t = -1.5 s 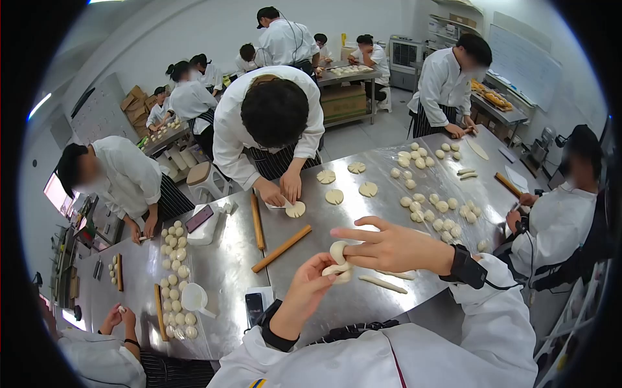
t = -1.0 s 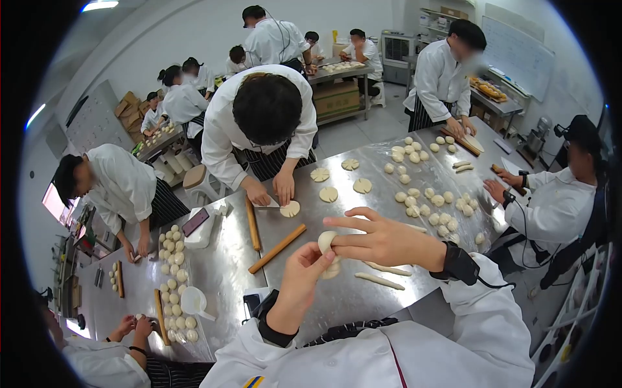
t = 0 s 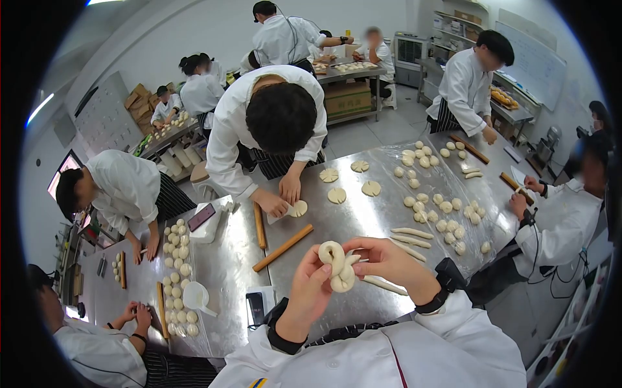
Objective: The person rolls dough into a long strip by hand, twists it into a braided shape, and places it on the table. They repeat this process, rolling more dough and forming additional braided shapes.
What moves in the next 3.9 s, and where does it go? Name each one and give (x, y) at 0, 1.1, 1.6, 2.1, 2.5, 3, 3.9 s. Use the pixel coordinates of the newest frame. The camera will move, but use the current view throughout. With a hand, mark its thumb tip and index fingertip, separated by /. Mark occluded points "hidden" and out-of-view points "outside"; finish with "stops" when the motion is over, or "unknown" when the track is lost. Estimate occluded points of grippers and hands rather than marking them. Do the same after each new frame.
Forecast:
piece of white dough: (338, 266) (343, 278) (347, 282) (342, 279) (332, 271) (337, 275) (282, 278)
left hand: (330, 262)/(335, 250) (340, 279)/(338, 270) (343, 279)/(342, 269) (338, 281)/(334, 267) (321, 268)/(317, 261) (336, 280)/(331, 270) (276, 275)/(274, 274)
right hand: (351, 272)/(338, 253) (343, 286)/(346, 274) (343, 270)/(343, 259) (348, 279)/(340, 256) (346, 283)/(342, 260) (339, 274)/(339, 259) (281, 271)/(283, 268)

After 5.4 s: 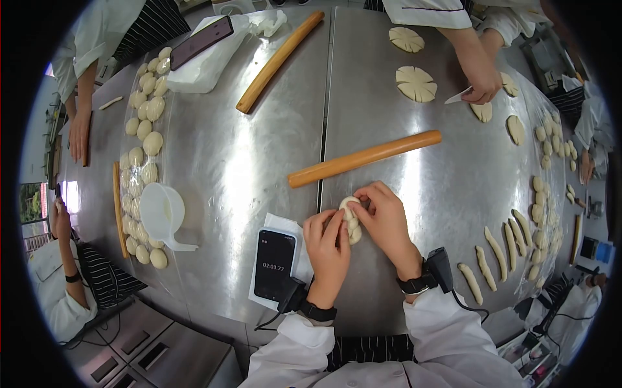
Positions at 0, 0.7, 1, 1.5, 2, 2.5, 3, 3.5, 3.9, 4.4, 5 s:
piece of white dough: (471, 282) (471, 282) (471, 282) (461, 277) (454, 289) (437, 268) (397, 285) (394, 290) (404, 316) (398, 286) (394, 292)
left hand: (341, 224)/(341, 211) (377, 246)/(363, 206) (347, 262)/(320, 238) (363, 257)/(355, 235) (451, 298)/(462, 290) (413, 270)/(421, 250) (385, 286)/(382, 262) (362, 301)/(351, 276) (392, 307)/(386, 287) (393, 283)/(391, 260) (354, 287)/(341, 266)
right hand: (355, 201)/(359, 196) (439, 225)/(425, 232) (451, 248)/(438, 255) (479, 292)/(486, 291) (471, 309)/(477, 299) (422, 262)/(425, 243) (425, 270)/(441, 245) (439, 305)/(451, 276) (431, 300)/(440, 283) (418, 267)/(435, 245) (428, 270)/(445, 247)

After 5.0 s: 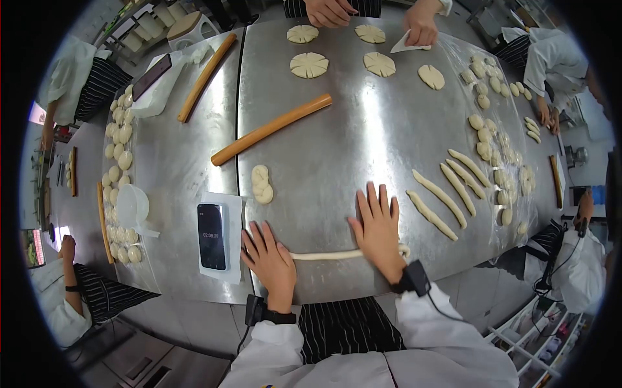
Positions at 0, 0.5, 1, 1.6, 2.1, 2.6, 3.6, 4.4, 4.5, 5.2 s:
piece of white dough: (333, 255) (351, 255) (343, 262) (336, 267) (362, 332) hidden hidden hidden hidden outside
left hand: (280, 245)/(261, 224) (320, 252)/(309, 228) (283, 249)/(264, 229) (321, 271)/(329, 260) (319, 293)/(335, 269) outside/(467, 379) unknown
right hand: (351, 219)/(362, 193) (373, 254)/(375, 228) (403, 267)/(403, 252) (393, 270)/(396, 265) (429, 283)/(422, 275) outside outside outside/(495, 375) outside/(461, 369) outside

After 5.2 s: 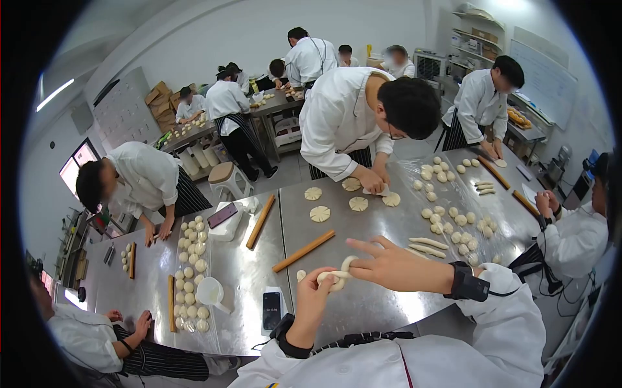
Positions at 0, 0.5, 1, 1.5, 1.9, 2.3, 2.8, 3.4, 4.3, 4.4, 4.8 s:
piece of white dough: (337, 276) (354, 289) (347, 282) (349, 288) (353, 290) (356, 290) (353, 291) (357, 284) (351, 290) (345, 295) (315, 274)
left hand: (333, 277)/(333, 267) (352, 276)/(363, 271) (342, 270)/(356, 269) (342, 282)/(344, 277) (354, 286)/(352, 279) (354, 286)/(352, 278) (353, 282)/(353, 275) (347, 276)/(345, 268) (352, 298)/(347, 284) (347, 300)/(341, 289) (315, 281)/(311, 274)
right hand: (372, 278)/(362, 273) (374, 279)/(361, 277) (362, 281)/(358, 277) (370, 275)/(369, 268) (356, 294)/(355, 275) (362, 288)/(364, 274) (361, 281)/(357, 271) (362, 276)/(358, 261) (348, 278)/(343, 276) (341, 285)/(337, 282) (309, 267)/(312, 264)

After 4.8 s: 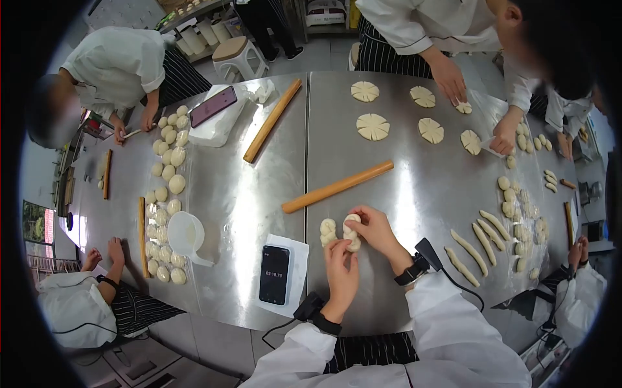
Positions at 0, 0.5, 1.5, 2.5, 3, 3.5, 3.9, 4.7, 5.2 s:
piece of white dough: (462, 267) (462, 267) (445, 280) (383, 297) (390, 289) (375, 308) (370, 304) (383, 284) (382, 302)
left hand: (352, 252)/(349, 240) (367, 247)/(355, 215) (434, 289)/(441, 282) (374, 296)/(367, 276) (347, 295)/(338, 278) (368, 303)/(361, 286) (354, 296)/(341, 279) (346, 284)/(334, 267) (366, 299)/(374, 289)
right hand: (346, 223)/(350, 216) (407, 215)/(399, 209) (466, 291)/(467, 286) (413, 290)/(427, 269) (440, 280)/(450, 264) (377, 297)/(386, 277) (384, 295)/(393, 278) (420, 290)/(426, 271) (419, 337)/(421, 330)

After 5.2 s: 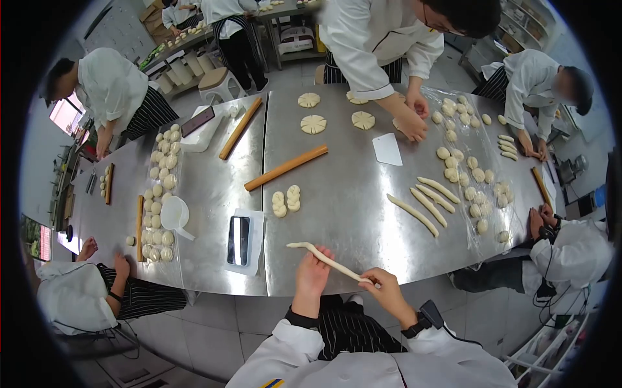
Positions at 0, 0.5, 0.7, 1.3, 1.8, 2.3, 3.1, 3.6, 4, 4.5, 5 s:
piece of white dough: (330, 262) (362, 267) (363, 245) (341, 211) (366, 196) (396, 203) (362, 224) (382, 236) (377, 236) (370, 246) (373, 260)
left hand: (309, 250)/(317, 245) (342, 239)/(355, 228) (355, 228)/(367, 218) (338, 195)/(354, 205) (362, 174)/(370, 161) (391, 196)/(387, 169) (350, 215)/(343, 204) (366, 230)/(383, 214) (370, 215)/(387, 205) (357, 231)/(373, 222) (369, 256)/(362, 247)
right hand: (361, 283)/(363, 277) (404, 231)/(406, 209) (389, 231)/(365, 205) (360, 216)/(350, 190) (381, 215)/(375, 179) (398, 215)/(392, 188) (384, 254)/(375, 243) (419, 238)/(398, 231) (418, 218)/(405, 187) (405, 244)/(400, 230) (381, 256)/(381, 220)

